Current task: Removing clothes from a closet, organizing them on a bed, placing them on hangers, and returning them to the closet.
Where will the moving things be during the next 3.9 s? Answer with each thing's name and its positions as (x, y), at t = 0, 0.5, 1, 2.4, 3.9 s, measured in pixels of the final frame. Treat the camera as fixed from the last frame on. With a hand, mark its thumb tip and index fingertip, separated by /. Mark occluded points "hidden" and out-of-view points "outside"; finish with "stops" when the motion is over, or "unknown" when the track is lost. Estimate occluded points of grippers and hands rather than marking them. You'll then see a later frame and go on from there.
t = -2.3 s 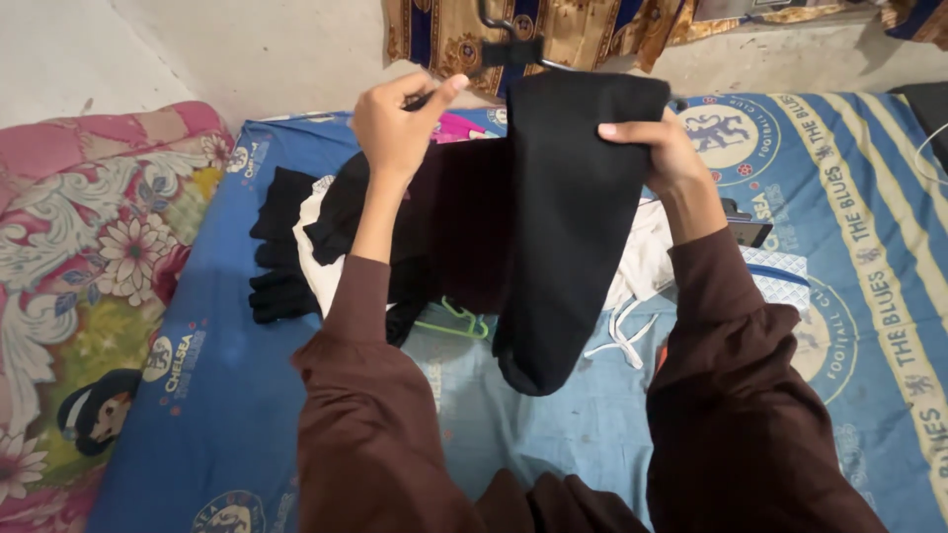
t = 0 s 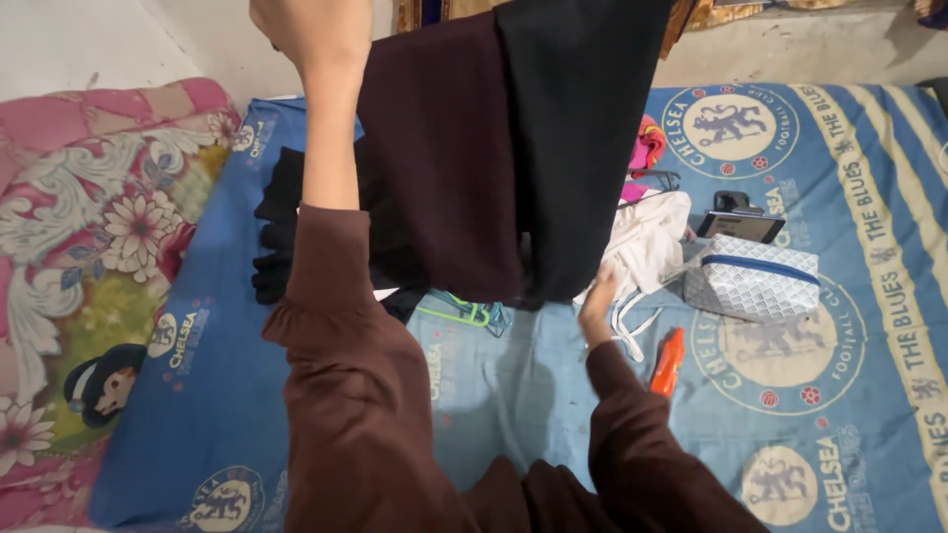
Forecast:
black hanger with black and maroon garments: hidden (506, 166) (539, 187) (624, 187) (541, 239)
right hand: (600, 267)/(597, 263) (780, 99)/(675, 77) (591, 20)/(561, 21) (633, 5)/outside (586, 192)/(554, 169)

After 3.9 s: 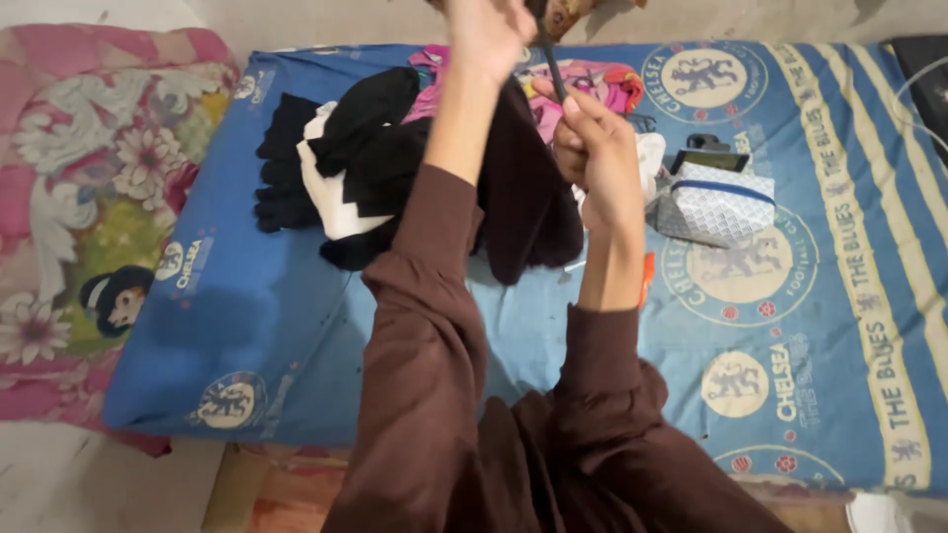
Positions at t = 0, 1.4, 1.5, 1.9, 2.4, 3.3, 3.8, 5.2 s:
black hanger with black and maroon garments: (526, 170) (163, 531) outside outside outside outside outside outside
left hand: outside outside/(2, 373) outside outside outside unknown
right hand: (563, 106)/(535, 88) (80, 529)/(50, 506) outside outside outside outside outside outside

